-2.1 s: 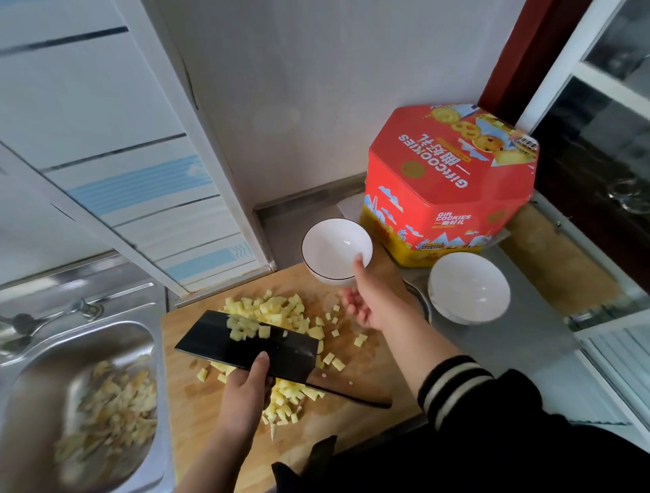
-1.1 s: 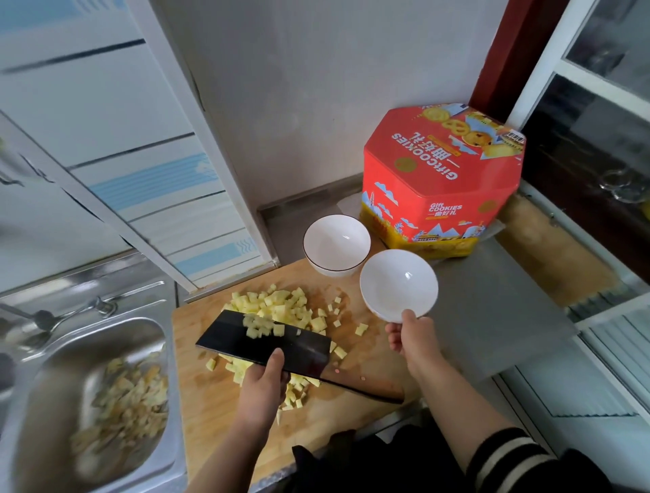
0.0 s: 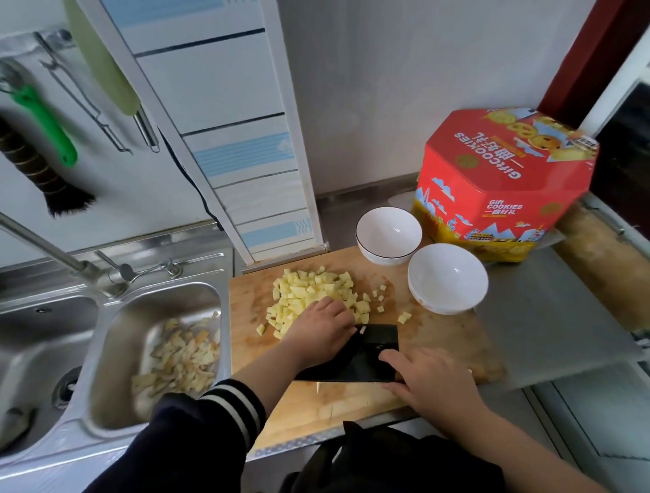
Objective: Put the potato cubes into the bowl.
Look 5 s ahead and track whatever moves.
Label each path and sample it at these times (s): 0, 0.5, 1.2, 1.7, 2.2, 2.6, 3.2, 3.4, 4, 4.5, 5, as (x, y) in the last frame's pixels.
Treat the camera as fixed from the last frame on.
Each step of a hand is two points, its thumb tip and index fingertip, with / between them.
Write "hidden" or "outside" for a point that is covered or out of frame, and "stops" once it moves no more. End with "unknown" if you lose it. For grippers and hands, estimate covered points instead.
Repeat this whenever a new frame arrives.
black cleaver with wooden handle: (368, 356) (399, 361) (382, 327) (384, 368) (393, 343) (398, 387) (380, 381) (365, 365) (363, 359) (354, 347) (375, 326)
pile of yellow potato cubes: (313, 301) (319, 308) (321, 342) (321, 342) (321, 342) (321, 342) (321, 342) (327, 326) (324, 316) (312, 312) (326, 319)
scoop of yellow potato cubes: hidden hidden hidden hidden hidden hidden hidden hidden (346, 326) (335, 314) (357, 292)
left hand: (352, 326)/(346, 323) (335, 316)/(330, 314) (268, 298)/(276, 290) (376, 374)/(385, 341) (274, 315)/(284, 311) (302, 333)/(294, 315) (314, 335)/(310, 307) (319, 328)/(317, 301) (311, 320)/(316, 301) (282, 308)/(294, 291) (294, 269)/(306, 253)
right hand: (383, 397)/(384, 365) (429, 404)/(424, 366) (414, 364)/(415, 359) (400, 396)/(400, 367) (426, 374)/(428, 394) (398, 418)/(393, 427) (367, 410)/(368, 414) (343, 384)/(348, 396) (348, 386)/(342, 387) (344, 377)/(340, 378) (371, 350)/(365, 351)

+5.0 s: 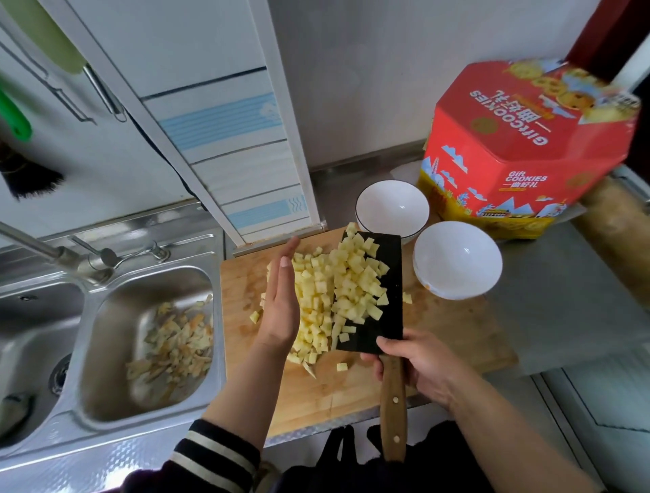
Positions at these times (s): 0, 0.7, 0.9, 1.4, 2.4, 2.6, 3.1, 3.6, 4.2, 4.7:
black cleaver with wooden handle: (378, 317) (426, 263) (422, 255) (417, 239) (424, 222) (427, 223) (441, 221) (441, 213) (437, 209) (438, 193)
scoop of yellow potato cubes: (357, 280) (399, 239) (396, 235) (394, 235) (395, 233) (398, 230) (408, 221) (408, 232) (407, 229) (398, 223)
left hand: (286, 258)/(300, 238) (371, 172)/(383, 177) (388, 184)/(395, 186) (421, 196)/(418, 191) (408, 188)/(411, 189) (396, 183)/(404, 188) (412, 178)/(414, 180) (398, 199)/(404, 197) (400, 182)/(400, 197) (425, 205)/(428, 203)
right hand: (373, 344)/(367, 344) (425, 278)/(423, 276) (421, 265)/(418, 265) (418, 240)/(416, 249) (431, 221)/(434, 233) (438, 225)/(442, 234) (451, 224)/(455, 233) (449, 216)/(452, 225) (445, 215)/(448, 223) (438, 208)/(436, 216)

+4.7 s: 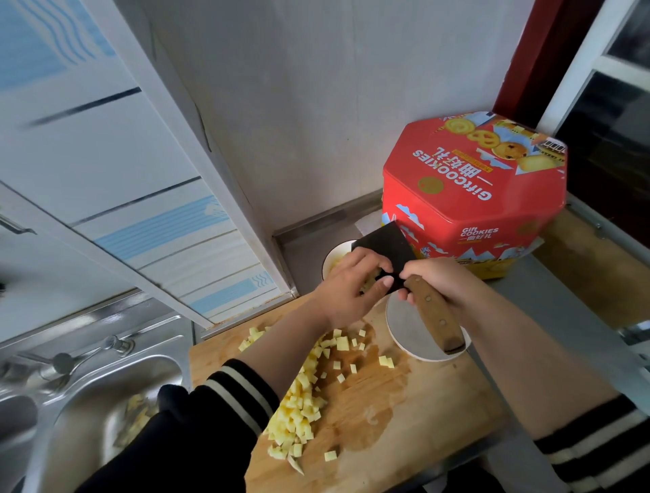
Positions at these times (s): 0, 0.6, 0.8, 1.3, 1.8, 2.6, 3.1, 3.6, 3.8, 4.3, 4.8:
black cleaver with wooden handle: (396, 262) (403, 273) (409, 279) (396, 333) (386, 391) (359, 362) (352, 361) (334, 383) (336, 387) (329, 396) (327, 390)
pile of yellow potato cubes: (297, 401) (297, 401) (297, 401) (297, 401) (297, 401) (283, 401) (283, 389) (277, 385) (281, 385) (275, 397) (296, 413)
scoop of yellow potato cubes: (365, 286) (354, 279) stops
scoop of yellow potato cubes: hidden hidden hidden hidden hidden hidden hidden hidden (300, 362) (290, 372) (285, 364)
left hand: (386, 276)/(389, 271) (360, 259)/(359, 256) (356, 260)/(358, 252) (330, 303)/(321, 286) (343, 351)/(337, 340) (293, 348)/(287, 329) (289, 344)/(280, 328) (282, 346)/(286, 333) (272, 350)/(280, 333) (240, 362)/(257, 336) (229, 372)/(243, 340)
right hand: (400, 277)/(398, 286) (409, 283)/(416, 290) (420, 294)/(428, 308) (409, 386)/(408, 372) (403, 447)/(402, 411) (368, 400)/(376, 370) (362, 372)/(376, 389) (339, 394)/(347, 416) (339, 399)/(341, 414) (331, 409)/(333, 423) (332, 403)/(332, 419)

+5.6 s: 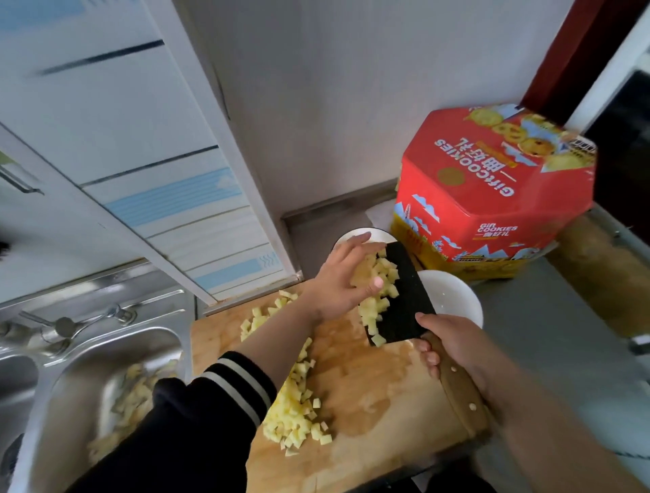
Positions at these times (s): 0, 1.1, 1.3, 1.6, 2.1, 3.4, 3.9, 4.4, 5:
black cleaver with wooden handle: (406, 308) (426, 307) (430, 310) (428, 311) (439, 304) (456, 314) (433, 329) (392, 370) (368, 336)
scoop of yellow potato cubes: (378, 290) (385, 293) (389, 295) (388, 305) (366, 258) (364, 263) stops
left hand: (384, 274)/(381, 243) (380, 238)/(381, 238) (377, 229)/(381, 233) (397, 253)/(401, 243) (452, 319)/(448, 285) (370, 246)/(375, 243) (335, 284)/(339, 267) (299, 304)/(287, 285) (299, 306)/(294, 291)
right hand: (413, 318)/(420, 340) (431, 310)/(447, 329) (434, 312)/(449, 331) (432, 312)/(448, 329) (439, 305)/(444, 322) (464, 315)/(476, 334) (439, 341)/(457, 370) (394, 432)/(401, 377) (373, 369)/(378, 331)

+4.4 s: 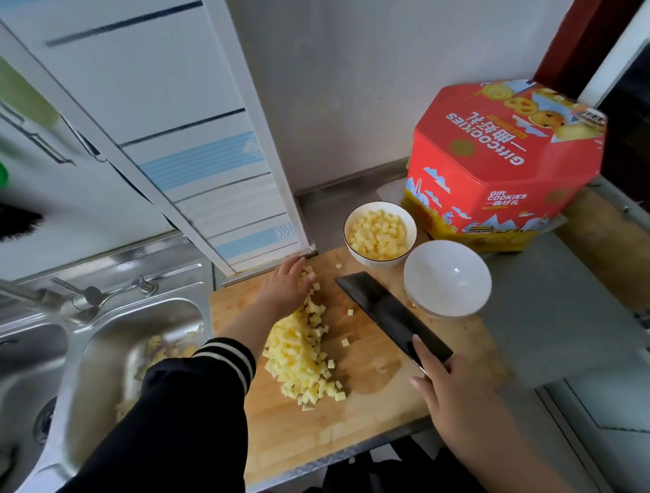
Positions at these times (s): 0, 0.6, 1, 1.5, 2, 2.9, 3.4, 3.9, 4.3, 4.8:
black cleaver with wooden handle: (404, 327) (381, 299) (344, 303) (356, 310) (383, 343) (359, 379) (328, 371) (333, 364) (344, 353) (357, 328)
pile of yellow potato cubes: (299, 346) (299, 346) (295, 339) (301, 339) (301, 339) (296, 338) (297, 333) (298, 330) (290, 312) (290, 312)
scoop of yellow potato cubes: hidden hidden hidden hidden hidden hidden hidden (316, 348) (321, 332) (332, 306)
left hand: (314, 273)/(302, 257) (314, 275)/(309, 263) (281, 276)/(283, 271) (281, 292)/(278, 283) (274, 333)/(261, 317) (273, 352)/(259, 339) (263, 346)/(257, 341) (229, 344)/(246, 332) (231, 337)/(243, 324) (260, 308)/(267, 293)
right hand: (407, 381)/(413, 333) (386, 329)/(391, 295) (353, 333)/(353, 301) (371, 339)/(376, 347) (395, 370)/(402, 388) (365, 411)/(372, 423) (302, 425)/(310, 431) (328, 413)/(325, 412) (338, 395)/(333, 394) (355, 372)/(351, 365)

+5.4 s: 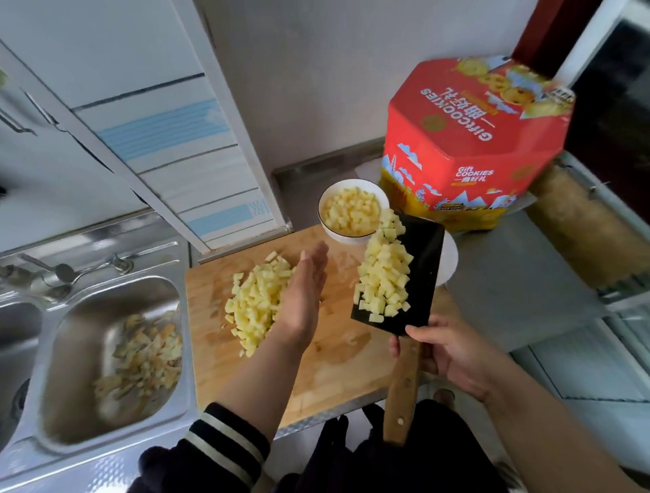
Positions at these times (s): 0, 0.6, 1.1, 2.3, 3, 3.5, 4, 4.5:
black cleaver with wooden handle: (406, 297) (441, 297) (442, 293) (444, 297) (467, 307) (451, 297) (370, 301) (314, 294)
scoop of yellow potato cubes: (384, 269) (423, 269) (424, 266) (428, 236) (408, 249) (393, 260) stops
left hand: (307, 255)/(324, 245) (445, 301)/(448, 253) (442, 293)/(434, 283) (420, 232)/(426, 228) (435, 246)/(436, 245) (309, 254)/(313, 245) (285, 260)/(280, 247) (248, 269)/(244, 256)
right hand: (401, 333)/(388, 329) (428, 322)/(414, 320) (428, 317)/(421, 314) (442, 306)/(447, 317) (467, 319)/(471, 334) (459, 339)/(461, 342) (394, 350)/(389, 324) (332, 328)/(335, 304)

